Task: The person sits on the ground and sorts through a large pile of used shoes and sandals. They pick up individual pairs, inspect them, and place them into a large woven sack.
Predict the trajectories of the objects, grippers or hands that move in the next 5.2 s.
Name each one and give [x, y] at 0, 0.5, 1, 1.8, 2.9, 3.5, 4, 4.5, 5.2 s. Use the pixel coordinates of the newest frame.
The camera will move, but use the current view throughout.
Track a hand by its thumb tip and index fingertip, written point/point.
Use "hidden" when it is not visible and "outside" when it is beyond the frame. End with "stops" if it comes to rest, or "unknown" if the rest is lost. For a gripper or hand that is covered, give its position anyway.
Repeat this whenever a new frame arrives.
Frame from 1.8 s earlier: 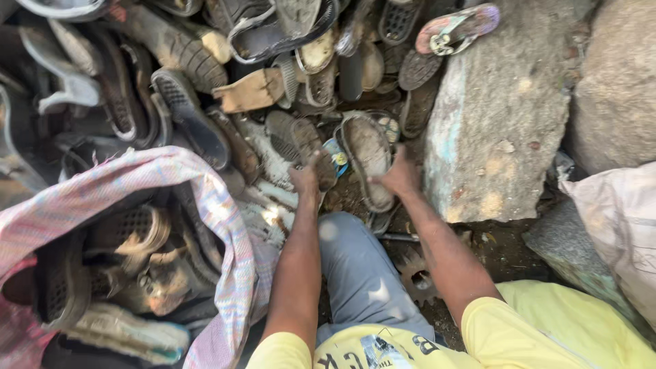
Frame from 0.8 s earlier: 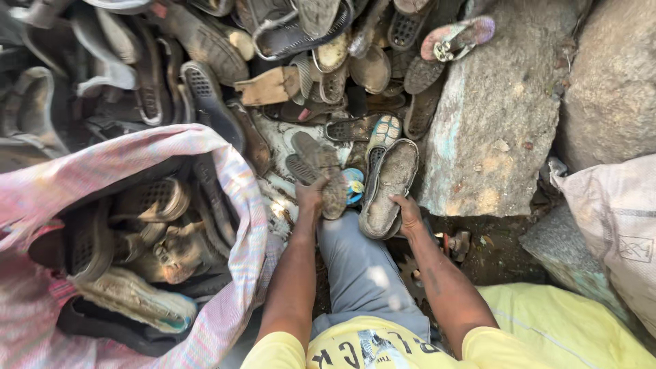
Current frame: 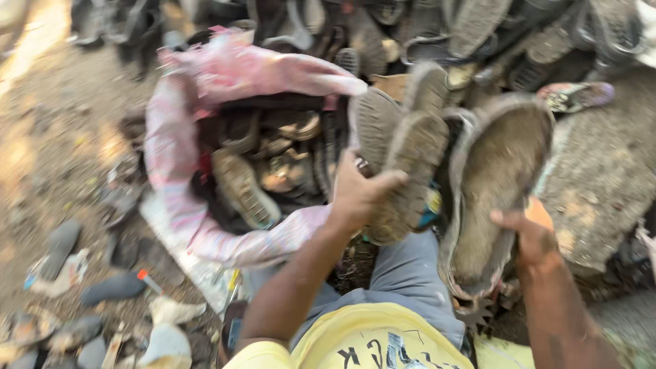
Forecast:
pink woven sack: [256, 154] [256, 154] [271, 167] [293, 157] [293, 170] [273, 151] [279, 166] [265, 171] [255, 168]
bunch of brown soles and a blue sandal: [405, 154] [219, 197] [216, 197] [216, 197] [216, 197] hidden hidden hidden hidden
large dusty rimmed soles: [494, 190] [283, 144] [260, 180] [273, 186] [282, 190] hidden hidden hidden hidden
left hand: [399, 174]/[373, 151] [257, 221]/[228, 204] [263, 282]/[262, 272] [331, 252]/[338, 258] [335, 289]/[351, 296] [146, 199]/[154, 194] [149, 239]/[150, 224] [140, 232]/[120, 219] [417, 177]/[417, 176]
right hand: [497, 219]/[491, 194] [283, 155]/[288, 142] [292, 174]/[284, 161] [302, 230]/[285, 199] [326, 238]/[312, 218] [206, 203]/[197, 180] [204, 226]/[209, 197] [215, 229]/[203, 195] [460, 100]/[461, 114]

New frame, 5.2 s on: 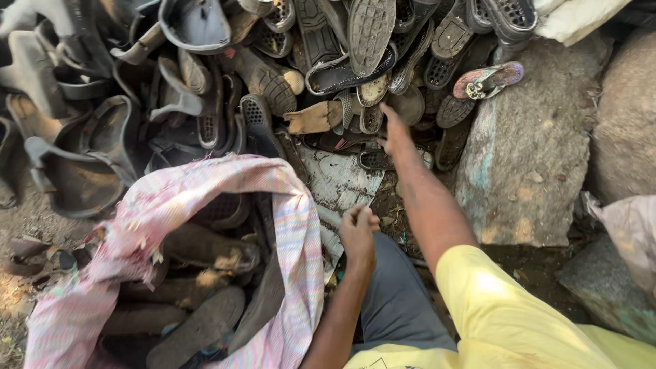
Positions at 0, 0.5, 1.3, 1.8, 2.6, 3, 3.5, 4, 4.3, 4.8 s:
pink woven sack: [179, 272] [179, 272] [179, 272] [179, 272] [179, 272] [212, 256] [195, 247] [159, 302] [200, 237] [200, 273]
bunch of black and perforated cream soles: [361, 84] [363, 82] [377, 161] [414, 171] [246, 288] [197, 260] [200, 249] [203, 285] [198, 259] [198, 259]
bunch of dark worn soles: [260, 128] [269, 127] [341, 179] [356, 201] [176, 318] [156, 327] stops
left hand: [367, 210]/[367, 206] [307, 150]/[264, 160] [355, 202]/[337, 188] [377, 237]/[362, 204] [174, 326]/[161, 303] [59, 227]/[56, 219] outside outside [256, 346]/[257, 333] outside
right hand: [382, 105]/[389, 113] [360, 104]/[363, 110] [377, 193]/[381, 185] [412, 216]/[428, 210] [228, 315]/[235, 307] [170, 300]/[179, 290] [173, 308]/[194, 306] [177, 298]/[150, 258] [128, 303]/[93, 281] [256, 344]/[258, 332]

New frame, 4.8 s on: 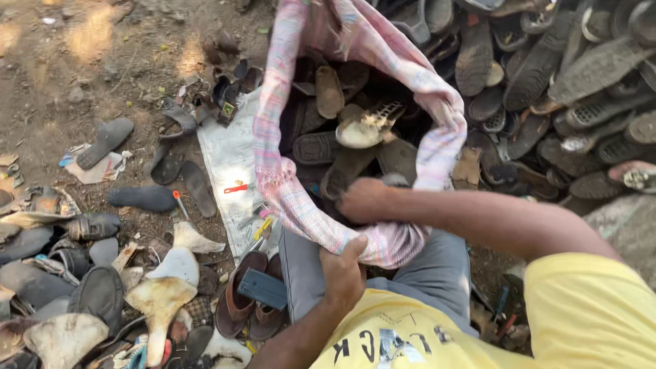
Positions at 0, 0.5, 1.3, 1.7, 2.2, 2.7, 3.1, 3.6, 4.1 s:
pink woven sack: [359, 133] [352, 131] [322, 116] [347, 110] stops
gray soles bunched with a floral flip-flop: [636, 177] [636, 177] [636, 177] [636, 177] [636, 177] [621, 163] [599, 184] [533, 194] [511, 206]
tan sole piece: [468, 166] [468, 166] [468, 166] [468, 166] [468, 166] [468, 166] [468, 166] [468, 166] [455, 153]
left hand: [363, 237]/[354, 224] [347, 230]/[342, 218] [390, 184]/[407, 151] [384, 183]/[392, 152] [349, 167]/[361, 158] [370, 184]/[375, 157] [436, 184]/[432, 174] [468, 181]/[461, 180] [452, 162]/[443, 157]
right hand: [352, 210]/[355, 205] [399, 172]/[417, 133] [464, 124]/[462, 102] [555, 129]/[550, 118] outside [607, 188]/[622, 185] [591, 200]/[594, 196] [527, 209]/[536, 207] [502, 199]/[508, 203]

